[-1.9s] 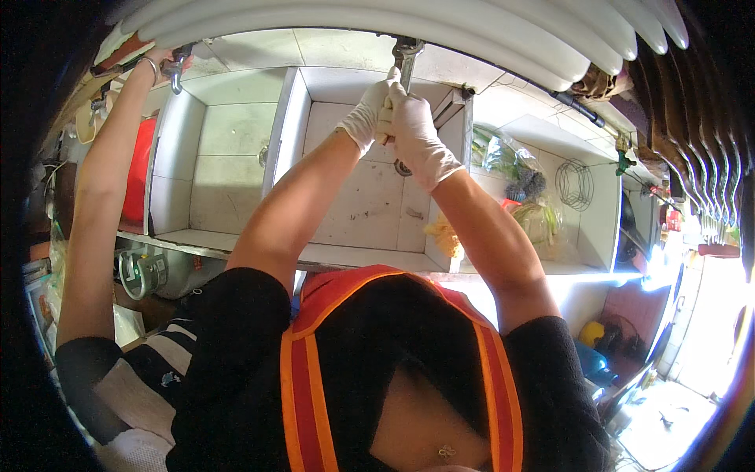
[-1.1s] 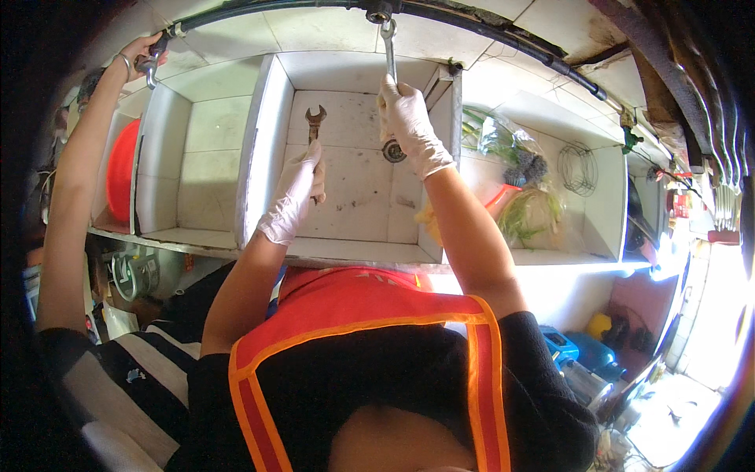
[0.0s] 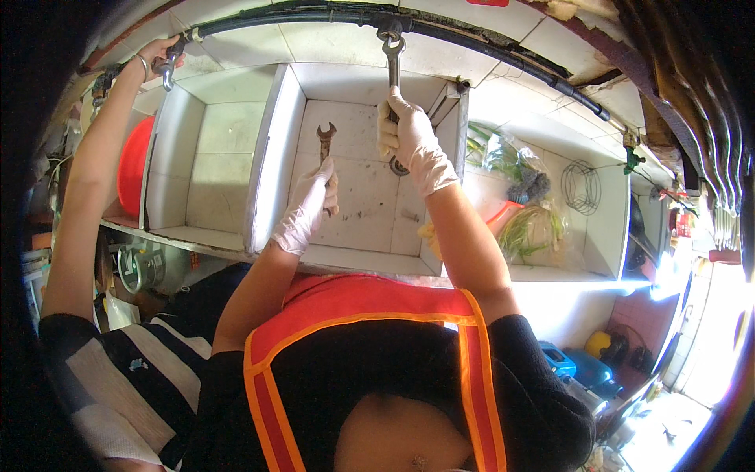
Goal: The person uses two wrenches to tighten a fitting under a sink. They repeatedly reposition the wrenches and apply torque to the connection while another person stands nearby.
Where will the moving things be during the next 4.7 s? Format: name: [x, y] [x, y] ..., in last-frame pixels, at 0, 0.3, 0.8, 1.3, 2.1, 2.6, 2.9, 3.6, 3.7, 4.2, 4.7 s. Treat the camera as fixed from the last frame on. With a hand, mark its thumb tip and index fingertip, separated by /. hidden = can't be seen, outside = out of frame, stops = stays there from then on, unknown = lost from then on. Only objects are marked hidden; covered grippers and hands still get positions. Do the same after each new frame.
shorter tarnished open-end wrench: [326, 163] [326, 164] [326, 164] [326, 164] [333, 163] [332, 161] [333, 163] [363, 91] [372, 84] [377, 75] [374, 76]
left hand: [330, 159]/[331, 183] [329, 159]/[329, 184] [328, 159]/[330, 184] [329, 158]/[331, 183] [334, 156]/[336, 182] [334, 152]/[336, 178] [335, 154]/[336, 180] [365, 87]/[369, 110] [375, 78]/[377, 101] [380, 66]/[384, 90] [378, 65]/[380, 87]
right hand: [396, 88]/[387, 116] [395, 89]/[386, 117] [400, 84]/[391, 108] [403, 89]/[393, 112] [403, 95]/[394, 118] [405, 91]/[396, 114] [407, 91]/[398, 116] [413, 91]/[405, 116] [413, 90]/[408, 115] [411, 86]/[406, 109] [408, 82]/[405, 105]

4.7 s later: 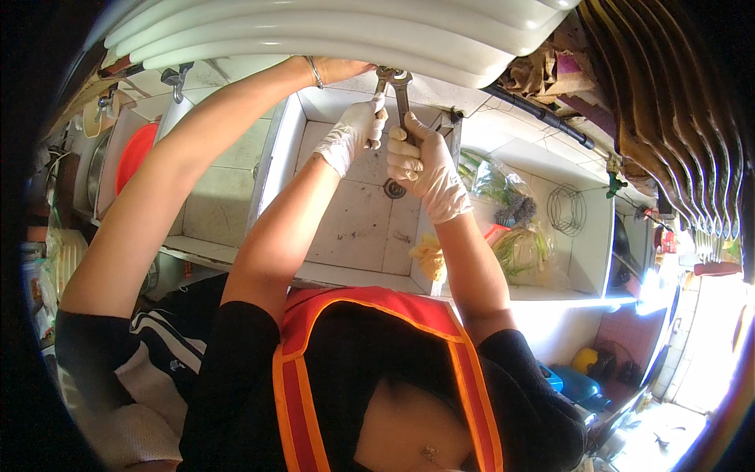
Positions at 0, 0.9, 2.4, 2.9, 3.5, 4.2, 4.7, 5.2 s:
right hand: [409, 115]/[406, 137] [395, 107]/[394, 129] [396, 117]/[393, 139] [396, 112]/[378, 127] [409, 103]/[387, 110] [378, 110]/[374, 121] [400, 112]/[388, 136] [401, 117]/[393, 128]

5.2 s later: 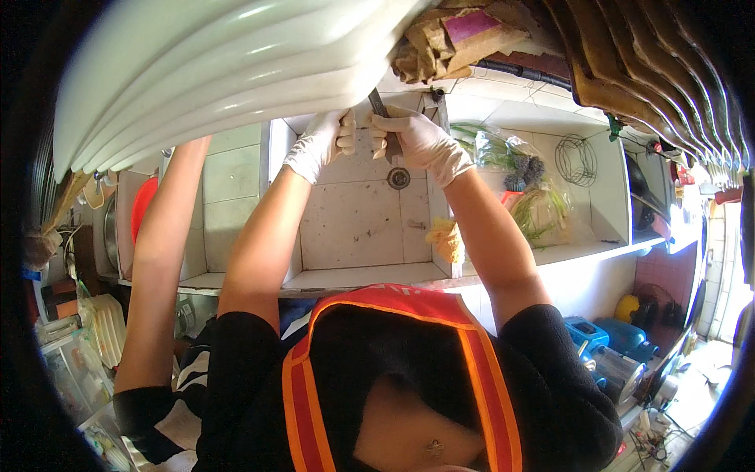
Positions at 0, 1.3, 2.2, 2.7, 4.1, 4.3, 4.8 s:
longer steel open-end wrench: [385, 120] hidden [380, 133] [387, 131] [367, 107] [368, 108] [377, 108]
left hand: [345, 94]/[347, 119] [356, 106]/[348, 128] [349, 100]/[358, 106] [352, 103]/[362, 101] [352, 98]/[376, 111] [356, 97]/[368, 113] [358, 94]/[355, 118]
right hand: [375, 114]/[371, 127] [385, 100]/[382, 114] [393, 120]/[365, 119] [389, 110]/[373, 116] [358, 110]/[357, 131] [359, 109]/[357, 130] [374, 103]/[370, 128]

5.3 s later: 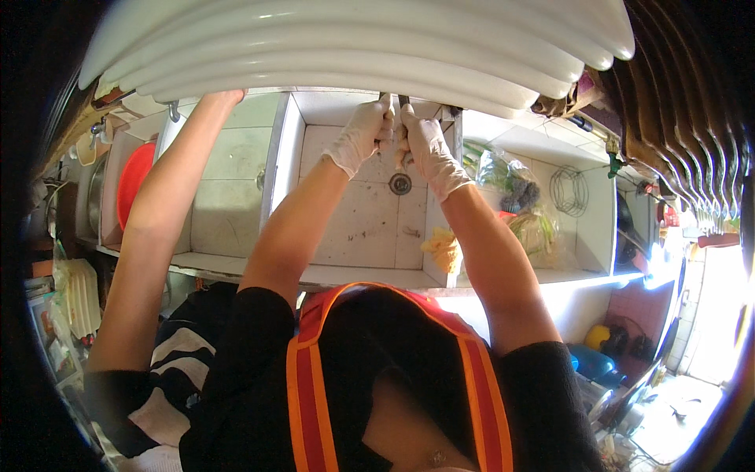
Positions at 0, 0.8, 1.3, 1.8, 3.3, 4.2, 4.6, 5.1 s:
shorter tarnished open-end wrench: [383, 109] [381, 108] [375, 114] [369, 121] hidden hidden hidden hidden
longer steel open-end wrench: [405, 116] [401, 119] [410, 131] [407, 132] [429, 147] [436, 148] [443, 151] [434, 143]
left hand: [388, 93]/[385, 116] [382, 96]/[384, 121] [378, 101]/[382, 124] [369, 112]/[374, 136] [398, 65]/[386, 75] [390, 68]/[385, 73] [403, 104]/[405, 105] [394, 65]/[383, 74]
right hand: [404, 105]/[402, 136] [402, 115]/[399, 141] [407, 130]/[402, 154] [405, 129]/[402, 153] [425, 154]/[419, 174] [431, 155]/[423, 173] [436, 159]/[431, 176] [423, 152]/[417, 163]

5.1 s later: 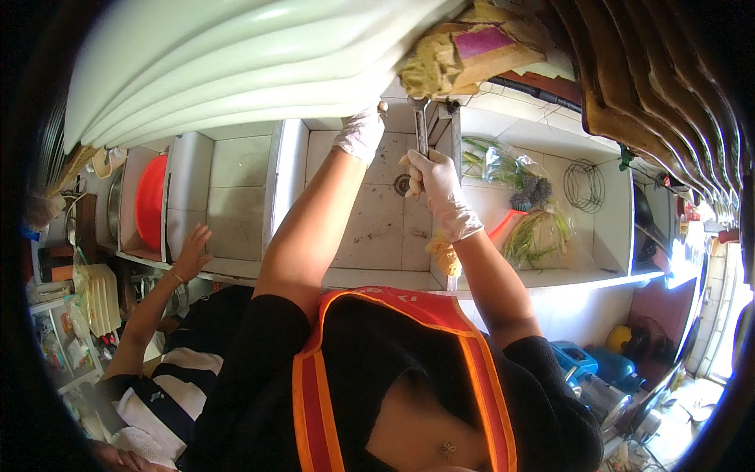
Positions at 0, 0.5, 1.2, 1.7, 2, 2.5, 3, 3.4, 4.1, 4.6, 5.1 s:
longer steel open-end wrench: [422, 143] [425, 143] [428, 144] [427, 148] [415, 140] [408, 137] [397, 127] [388, 117] [388, 122] [385, 124] [394, 128]
left hand: [375, 67]/[367, 77] [389, 82]/[385, 87] [378, 71]/[376, 76] [381, 112]/[389, 120] [366, 106]/[374, 112] [366, 107]/[377, 120] [370, 102]/[378, 111] [370, 102]/[376, 118] [372, 100]/[373, 107] [373, 107]/[373, 108] [363, 95]/[375, 109]
right hand: [411, 153]/[406, 165] [414, 153]/[409, 164] [417, 151]/[411, 163] [415, 153]/[411, 168] [411, 142]/[400, 157] [406, 137]/[392, 151] [392, 119]/[377, 133] [386, 113]/[374, 126] [388, 119]/[376, 137] [384, 122]/[375, 143] [392, 110]/[379, 128]

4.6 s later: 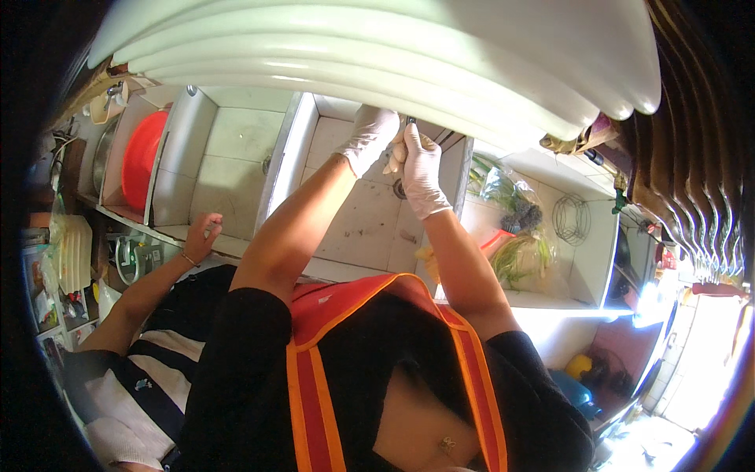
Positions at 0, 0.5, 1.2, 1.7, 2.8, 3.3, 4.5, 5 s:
shorter tarnished open-end wrench: hidden hidden [403, 113] [385, 126] [385, 105] [394, 110] hidden hidden
longer steel open-end wrench: [410, 127] [421, 134] [422, 119] [428, 150] [416, 130] [416, 133] [403, 130] [380, 144]
left hand: [396, 107]/[395, 108] [397, 94]/[405, 111] [405, 101]/[410, 119] [395, 118]/[402, 133] [401, 104]/[400, 114] [396, 108]/[395, 95] [383, 101]/[381, 104] [404, 109]/[394, 97]
right hand: [410, 126]/[396, 144] [422, 116]/[408, 131] [415, 115]/[404, 133] [428, 152]/[409, 158] [410, 129]/[406, 136] [412, 135]/[401, 143] [402, 119]/[392, 129] [381, 143]/[372, 137]

